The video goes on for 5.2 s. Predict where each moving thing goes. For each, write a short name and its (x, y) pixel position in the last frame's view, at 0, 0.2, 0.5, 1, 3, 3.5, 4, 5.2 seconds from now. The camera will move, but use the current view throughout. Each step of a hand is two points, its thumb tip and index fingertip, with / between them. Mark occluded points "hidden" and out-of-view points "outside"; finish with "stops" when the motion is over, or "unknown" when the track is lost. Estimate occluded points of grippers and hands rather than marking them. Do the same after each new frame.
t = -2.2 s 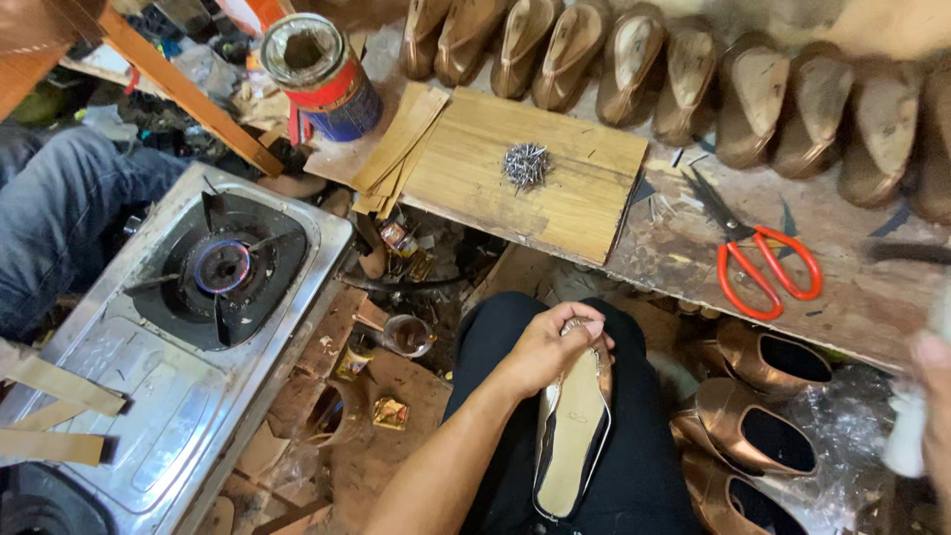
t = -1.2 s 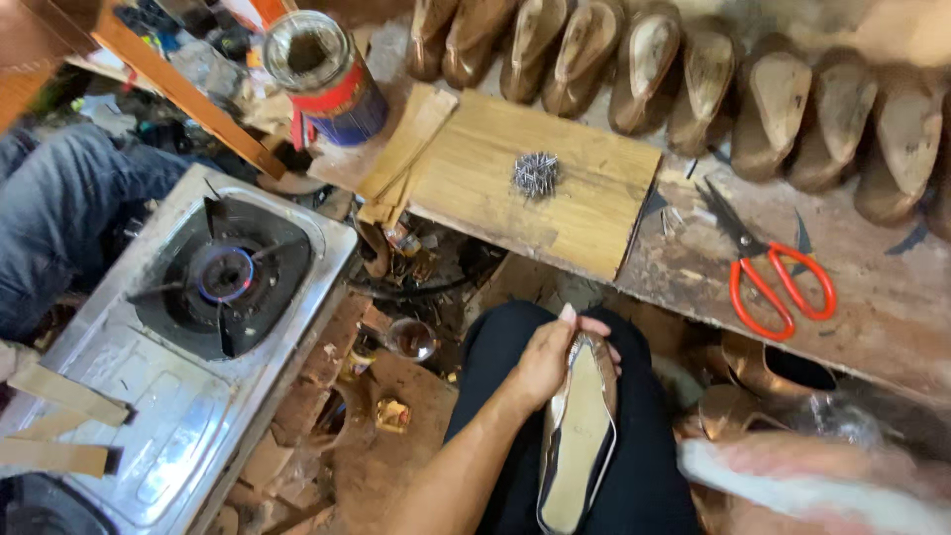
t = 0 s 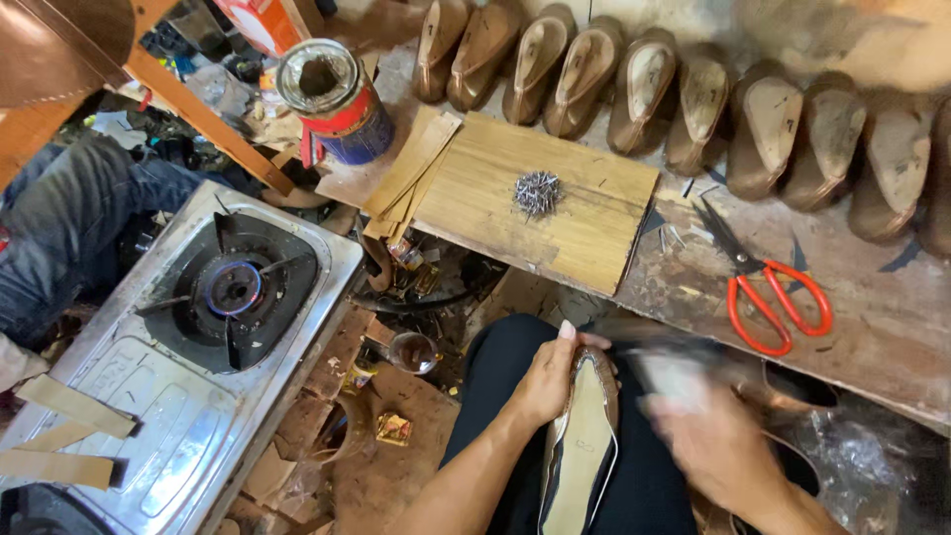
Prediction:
bronze shoe on a wooden last: (581, 443) (584, 451) (582, 454) (580, 484) (565, 453) (565, 453) (565, 453) (584, 477)
hammer with white-wrapped handle: (676, 383) (753, 402) (681, 406) (713, 414) hidden hidden hidden (658, 287)
left hand: (570, 327)/(608, 351) (570, 328)/(610, 354) (569, 331)/(608, 355) (604, 396)/(597, 365) unknown
right hand: (681, 425)/(681, 377) (740, 431)/(731, 377) (681, 437)/(683, 401) (708, 432)/(695, 403) (394, 335)/(393, 315) (410, 359)/(408, 344) (440, 376)/(435, 360) outside

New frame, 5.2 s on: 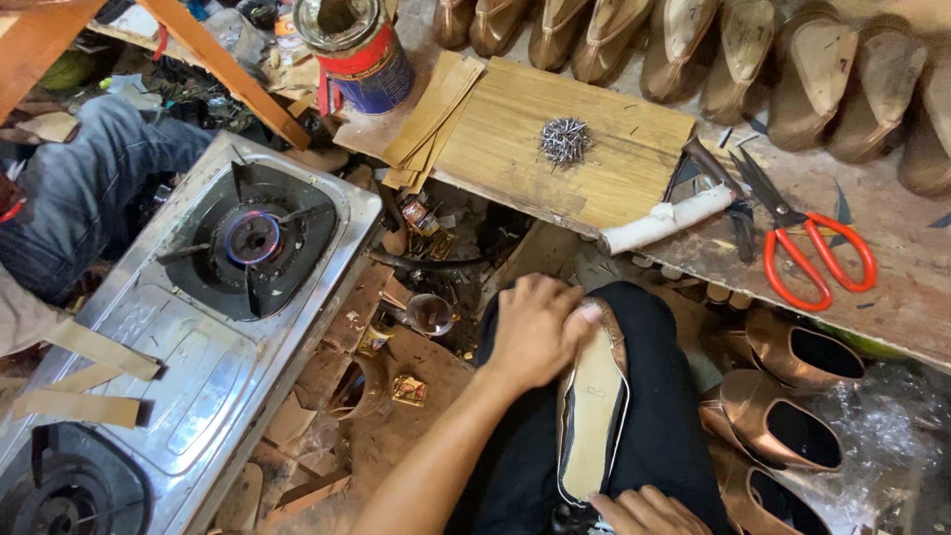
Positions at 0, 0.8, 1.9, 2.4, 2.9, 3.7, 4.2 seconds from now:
bronze shoe on a wooden last: (593, 404) (625, 447) (621, 483) (611, 476) (571, 461) (561, 465) (606, 493)
lasting pliers with white-wrapped grips: (582, 522) (582, 522) hidden hidden hidden outside (674, 479)
left hand: (594, 309)/(575, 293) (544, 488)/(552, 393) (640, 476)/(619, 369) (624, 465)/(602, 363) (570, 423)/(535, 324) (567, 434)/(532, 344) (622, 484)/(596, 374)
right hand: (612, 527)/(594, 488) (667, 418)/(694, 343) (662, 430)/(652, 389) (649, 399)/(649, 383) outside/(626, 515) outside (687, 516)/(662, 497)

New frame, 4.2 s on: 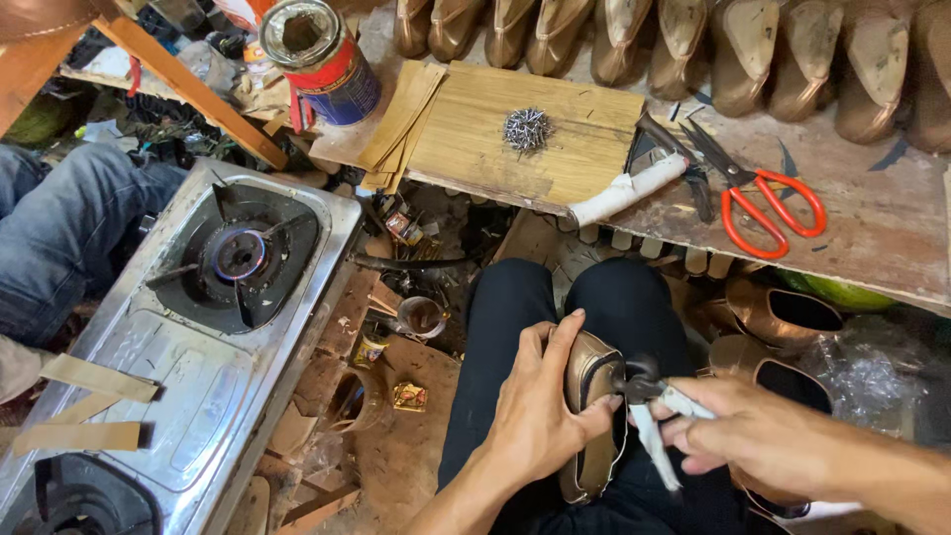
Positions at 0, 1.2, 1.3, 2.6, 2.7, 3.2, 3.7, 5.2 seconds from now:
bronze shoe on a wooden last: (591, 413) (548, 375) (544, 373) (589, 409) (578, 399) (576, 380) (602, 397) (608, 401)
lasting pliers with white-wrapped grips: (657, 401) (554, 108) (556, 102) (662, 374) (639, 366) (608, 353) (647, 363) (658, 379)
left hand: (606, 405)/(572, 310) (562, 354)/(534, 287) (555, 352)/(528, 285) (610, 397)/(581, 316) (595, 378)/(564, 301) (580, 358)/(561, 279) (592, 352)/(582, 300) (625, 376)/(610, 303)
right hand: (670, 430)/(649, 421) (583, 130)/(576, 121) (580, 122)/(575, 116) (661, 398)/(683, 409) (632, 384)/(641, 382) (599, 361)/(610, 332) (640, 382)/(641, 391) (660, 402)/(638, 375)

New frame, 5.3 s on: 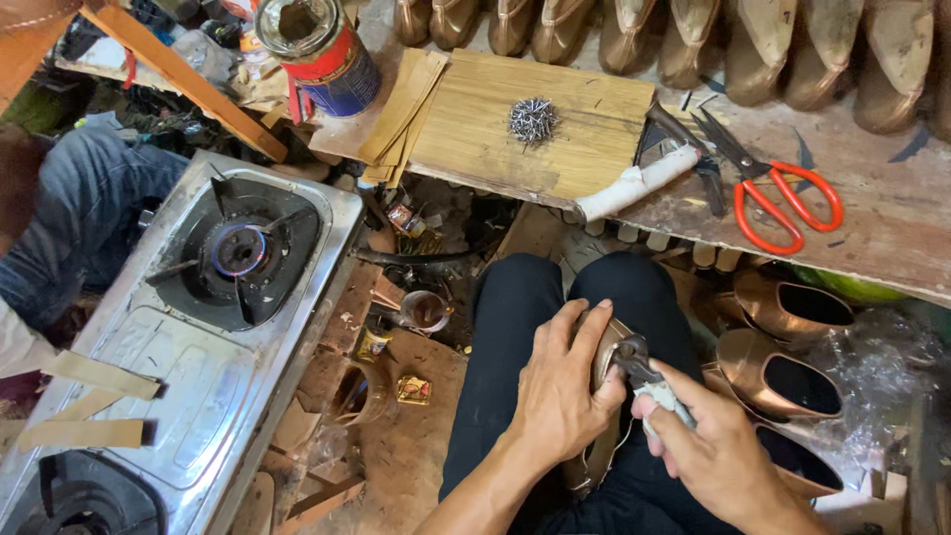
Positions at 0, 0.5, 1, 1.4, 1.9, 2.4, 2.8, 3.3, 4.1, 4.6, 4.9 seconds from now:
bronze shoe on a wooden last: (602, 406) (603, 418) (604, 421) (641, 418) (651, 421) (647, 414) (641, 410) (648, 412) (263, 170) (232, 211) (237, 245)
lasting pliers with white-wrapped grips: (649, 386) (653, 394) (661, 437) (708, 447) (698, 445) (698, 429) (723, 436) (732, 444) (644, 344) (616, 290) (602, 284)
left hand: (617, 382)/(605, 305) (605, 386)/(607, 318) (588, 385)/(599, 342) (630, 424)/(648, 378) (655, 423)/(655, 348) (650, 417)/(650, 343) (657, 428)/(625, 327) (650, 407)/(642, 354) (321, 230)/(253, 214) (272, 278)/(187, 224) (238, 280)/(234, 276)
right hand: (645, 408)/(631, 372) (663, 427)/(646, 375) (663, 461)/(636, 442) (708, 460)/(692, 489) (700, 474)/(673, 452) (685, 445)/(678, 444) (710, 452)/(700, 441) (727, 459)/(732, 463) (620, 331)/(614, 319) (609, 299)/(603, 275) (600, 296)/(591, 269)

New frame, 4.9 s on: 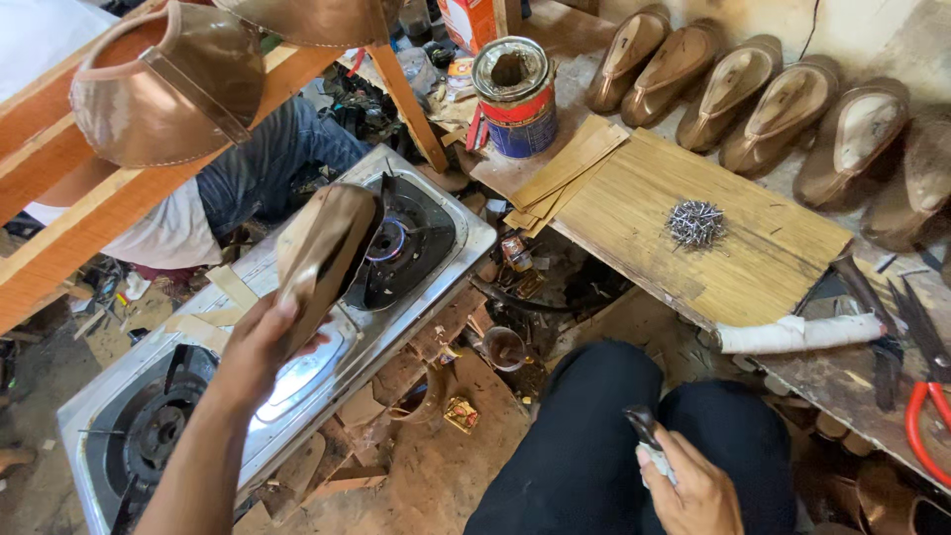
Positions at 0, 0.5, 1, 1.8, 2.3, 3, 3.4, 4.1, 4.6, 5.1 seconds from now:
bronze shoe on a wooden last: (321, 265) (639, 470) (653, 515) (665, 511) (687, 531) (692, 517) (699, 531) (716, 528) (726, 528) (714, 526)
lasting pliers with white-wrapped grips: (652, 444) outside outside outside outside outside outside outside outside outside
left hand: (305, 301)/(309, 286) (558, 477)/(568, 430) outside/(588, 498) (603, 521)/(622, 484) outside/(648, 515) (637, 531)/(666, 494) outside/(679, 500) outside/(713, 499) outside/(727, 494) (717, 527)/(725, 473)
right hand: (645, 458)/(646, 421) outside outside outside outside outside outside outside outside outside

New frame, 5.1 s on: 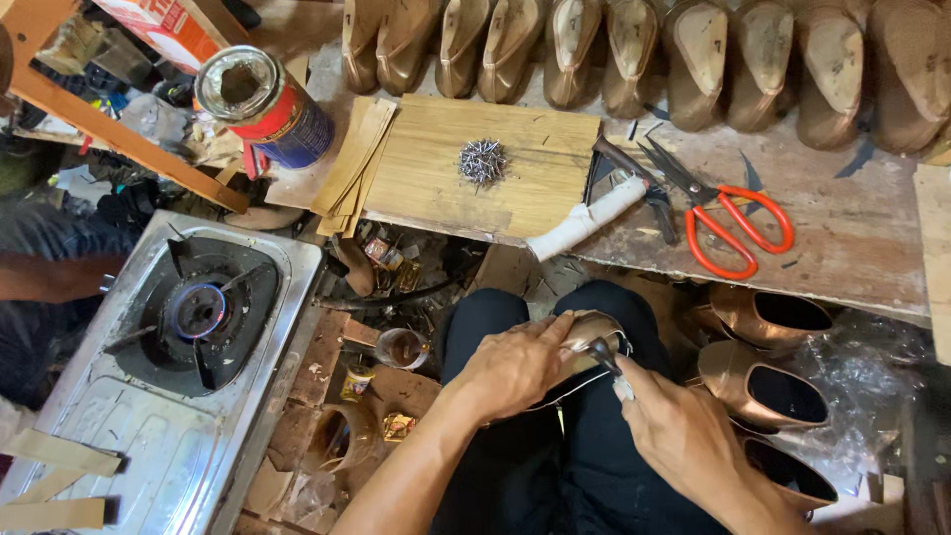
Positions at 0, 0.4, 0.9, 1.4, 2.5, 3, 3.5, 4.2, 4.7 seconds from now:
bronze shoe on a wooden last: (568, 354) (571, 353) (552, 363) (558, 355) (557, 351) (560, 351) (562, 356) (631, 364) (587, 355)
lasting pliers with white-wrapped grips: (615, 374) (645, 374) (618, 372) (604, 413) (586, 434) (553, 414) (560, 412) (628, 466) (596, 435)
left hand: (567, 353)/(562, 311) (563, 356)/(563, 306) (535, 361)/(539, 330) (525, 409)/(521, 337) (517, 412)/(514, 337) (519, 413)/(519, 337) (521, 419)/(523, 340) (631, 382)/(626, 303) (535, 412)/(536, 360)
right hand: (629, 402)/(623, 355) (633, 390)/(647, 370) (618, 389)/(631, 385) (595, 418)/(604, 396) (564, 420)/(574, 402) (556, 428)/(568, 417) (569, 430)/(583, 424) (619, 473)/(613, 444) (603, 457)/(590, 430)

